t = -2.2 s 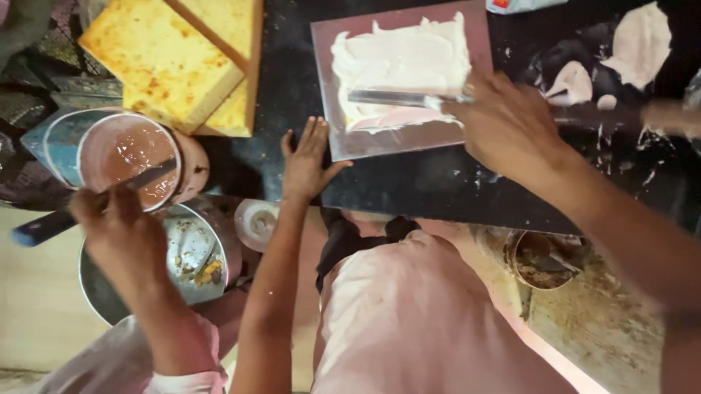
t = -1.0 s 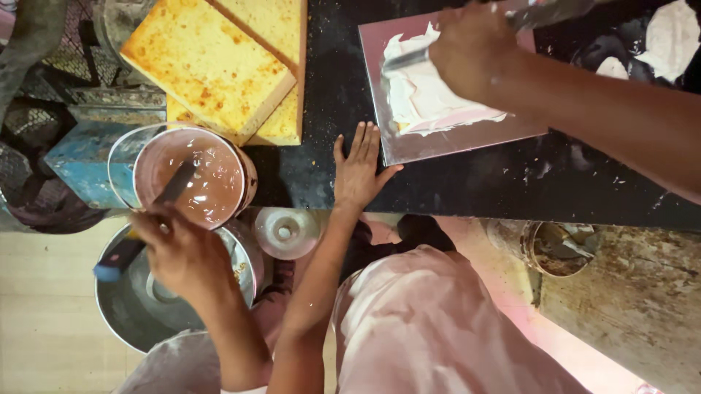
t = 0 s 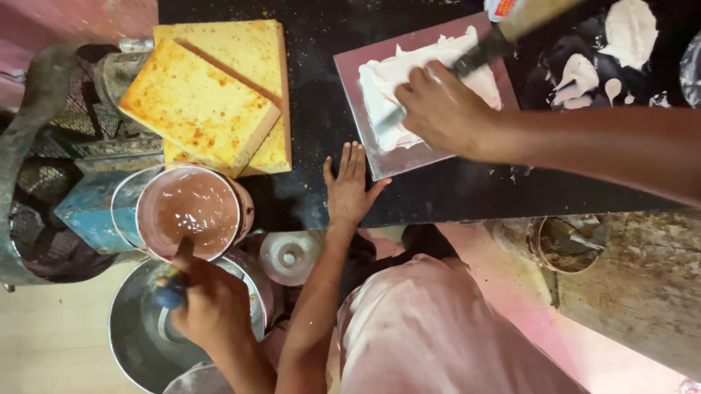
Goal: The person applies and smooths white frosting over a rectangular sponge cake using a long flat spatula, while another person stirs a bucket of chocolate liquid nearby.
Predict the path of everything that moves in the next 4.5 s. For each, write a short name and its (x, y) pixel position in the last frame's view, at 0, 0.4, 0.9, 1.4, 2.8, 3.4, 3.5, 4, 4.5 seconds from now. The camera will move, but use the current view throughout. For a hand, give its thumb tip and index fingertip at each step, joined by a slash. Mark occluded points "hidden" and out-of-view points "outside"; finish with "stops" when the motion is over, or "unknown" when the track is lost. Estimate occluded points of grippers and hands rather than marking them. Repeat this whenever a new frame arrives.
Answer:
long flat spatula with wooden handle: (476, 58) (549, 92) (608, 157) (609, 177) (433, 11) (477, 30) (491, 29) (504, 30) (665, 78)
left hand: (390, 180)/(357, 146) (388, 186)/(357, 152) (384, 189)/(357, 154) (379, 182)/(351, 156) (379, 171)/(352, 145) (379, 172)/(352, 145) (379, 171)/(352, 145) (383, 178)/(355, 155) (389, 180)/(362, 155)
right hand: (429, 113)/(435, 109) (463, 134)/(454, 128) (595, 174)/(597, 155) (594, 177)/(580, 163) (417, 71)/(425, 66) (437, 93)/(427, 91) (441, 105)/(436, 109) (482, 99)/(484, 88) (643, 96)/(613, 93)

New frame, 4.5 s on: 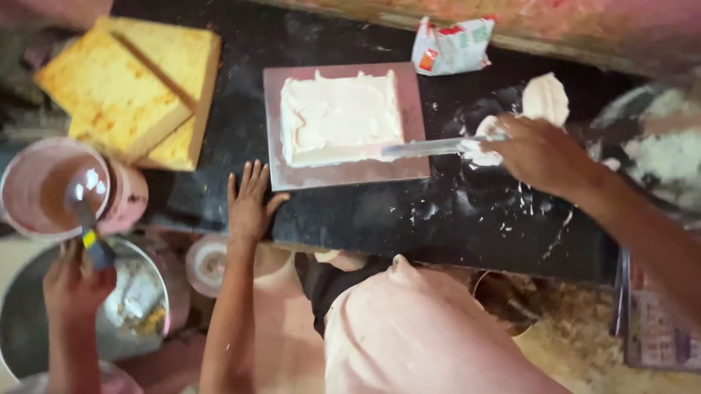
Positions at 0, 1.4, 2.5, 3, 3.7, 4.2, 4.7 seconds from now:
long flat spatula with wooden handle: (524, 144) (428, 137) (508, 269) (515, 220) (538, 194) (518, 211) (485, 225)
left hand: (287, 195)/(265, 166) (246, 205)/(255, 202) (289, 183)/(288, 167) (284, 181)/(277, 160) (288, 177)/(279, 158) (288, 181)/(279, 161) (274, 183)/(263, 162)
right hand: (505, 158)/(483, 150) (415, 119)/(410, 117) (497, 279)/(506, 266) (511, 216)/(513, 209) (533, 221)/(541, 199) (517, 212)/(515, 200) (486, 234)/(491, 213)

